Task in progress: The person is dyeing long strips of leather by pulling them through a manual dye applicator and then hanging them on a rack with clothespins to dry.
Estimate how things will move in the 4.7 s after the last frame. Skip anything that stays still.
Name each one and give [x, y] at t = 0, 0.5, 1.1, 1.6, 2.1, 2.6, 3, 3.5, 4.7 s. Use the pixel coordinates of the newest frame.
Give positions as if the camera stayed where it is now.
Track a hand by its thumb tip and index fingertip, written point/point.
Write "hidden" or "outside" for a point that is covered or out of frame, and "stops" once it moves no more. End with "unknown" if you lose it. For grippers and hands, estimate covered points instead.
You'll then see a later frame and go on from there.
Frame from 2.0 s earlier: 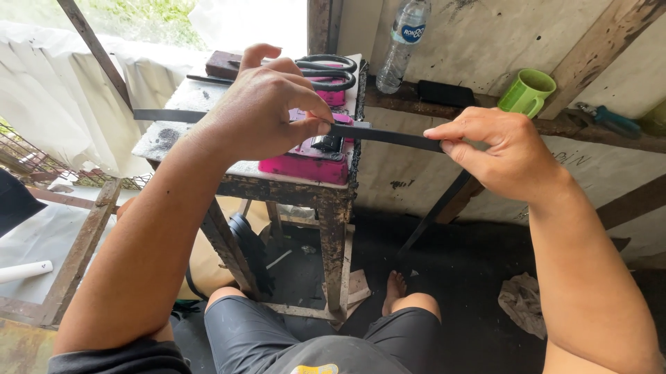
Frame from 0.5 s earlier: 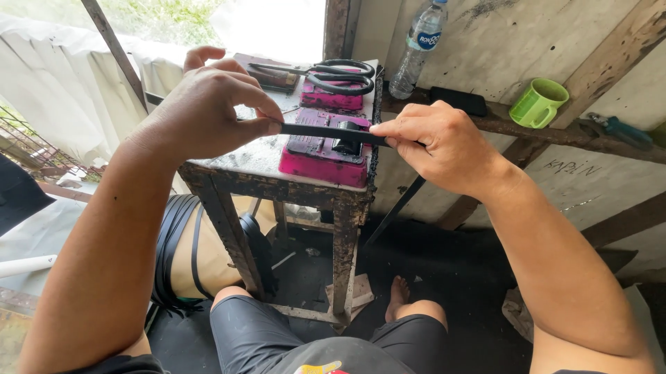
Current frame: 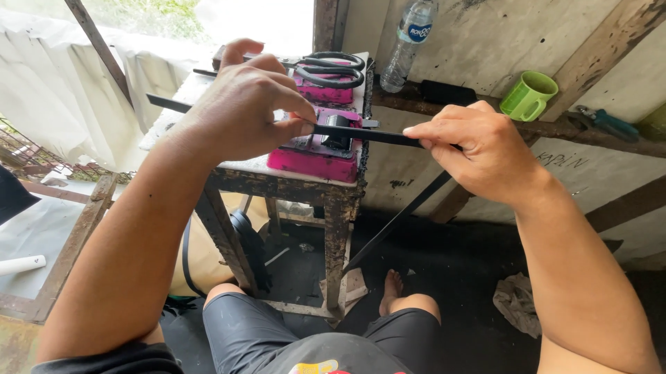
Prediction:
long black leather strip: [380, 136] [412, 144] [401, 136] [363, 131] [340, 129] [383, 135] [408, 141] [423, 143] [362, 124]
left hand: [315, 129]/[315, 127] [344, 132]/[342, 130] [359, 126]/[357, 126] [299, 129]/[299, 126] [271, 121]/[268, 122] [316, 124]/[314, 125] [341, 128]/[339, 126] [351, 120]/[352, 118] [283, 118]/[284, 115]
right hand: [426, 138]/[406, 134] [453, 148]/[436, 141] [430, 130]/[406, 131] [412, 129]/[391, 125] [394, 129]/[376, 128] [436, 138]/[420, 135] [457, 143]/[443, 141] [464, 133]/[435, 138] [410, 125]/[391, 120]

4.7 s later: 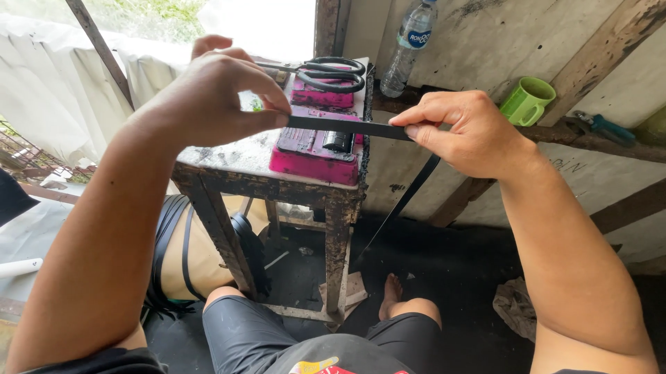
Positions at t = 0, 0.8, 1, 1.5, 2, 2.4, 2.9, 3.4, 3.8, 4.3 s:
long black leather strip: [364, 128] [358, 135] [378, 139] [410, 145] [424, 145] [446, 147] [466, 151] [485, 157] [492, 165] [486, 179]
left hand: [287, 122]/[287, 118] [281, 123]/[280, 123] [302, 127]/[300, 127] [331, 131]/[330, 127] [333, 129]/[330, 129] [356, 131]/[356, 129] [371, 134]/[371, 131] [378, 130]/[381, 133] [383, 117]/[387, 119] [391, 112]/[395, 112]
right hand: [411, 129]/[393, 124] [404, 139]/[387, 137] [420, 142]/[407, 138] [451, 150]/[437, 147] [465, 149]/[454, 146] [489, 148]/[478, 147] [505, 153]/[494, 149] [523, 159]/[507, 151] [506, 169]/[484, 165] [488, 158]/[461, 150]

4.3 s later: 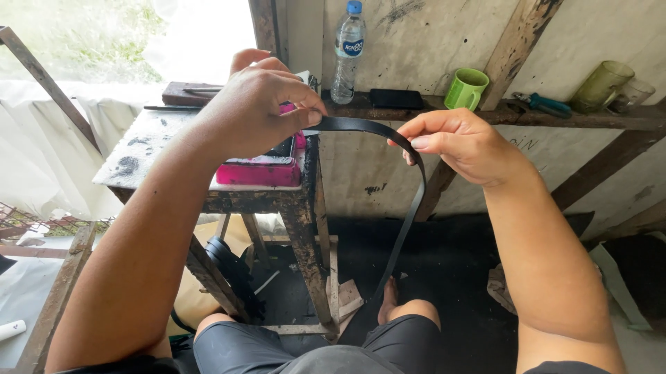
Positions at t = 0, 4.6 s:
long black leather strip: [416, 161] outside
left hand: [320, 115]/[325, 114] outside
right hand: [417, 142]/[394, 140] outside

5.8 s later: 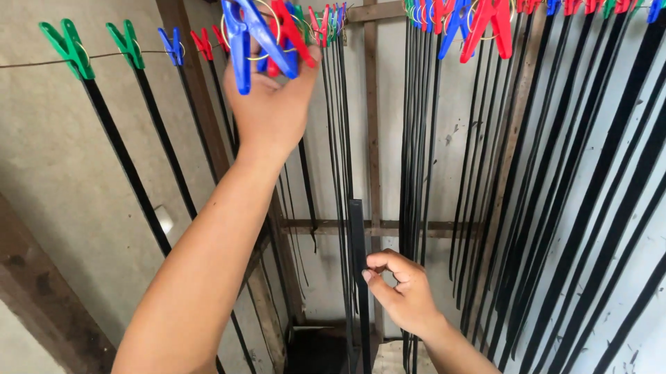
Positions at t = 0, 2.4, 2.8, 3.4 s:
long black leather strip: [362, 286] [375, 238] [366, 236] [341, 246]
right hand: [367, 273]/[364, 264] [375, 146]/[356, 123] [367, 157]/[356, 126] [345, 158]/[325, 122]

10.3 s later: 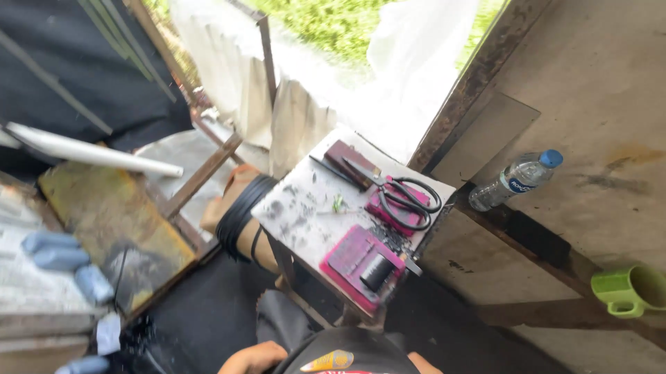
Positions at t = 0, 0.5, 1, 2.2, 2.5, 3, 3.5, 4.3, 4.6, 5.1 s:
long black leather strip: hidden hidden hidden hidden hidden hidden hidden [248, 216] [248, 214] [251, 238]
left hand: [288, 359]/[284, 363] [276, 304]/[265, 292] [267, 303]/[256, 286] unknown

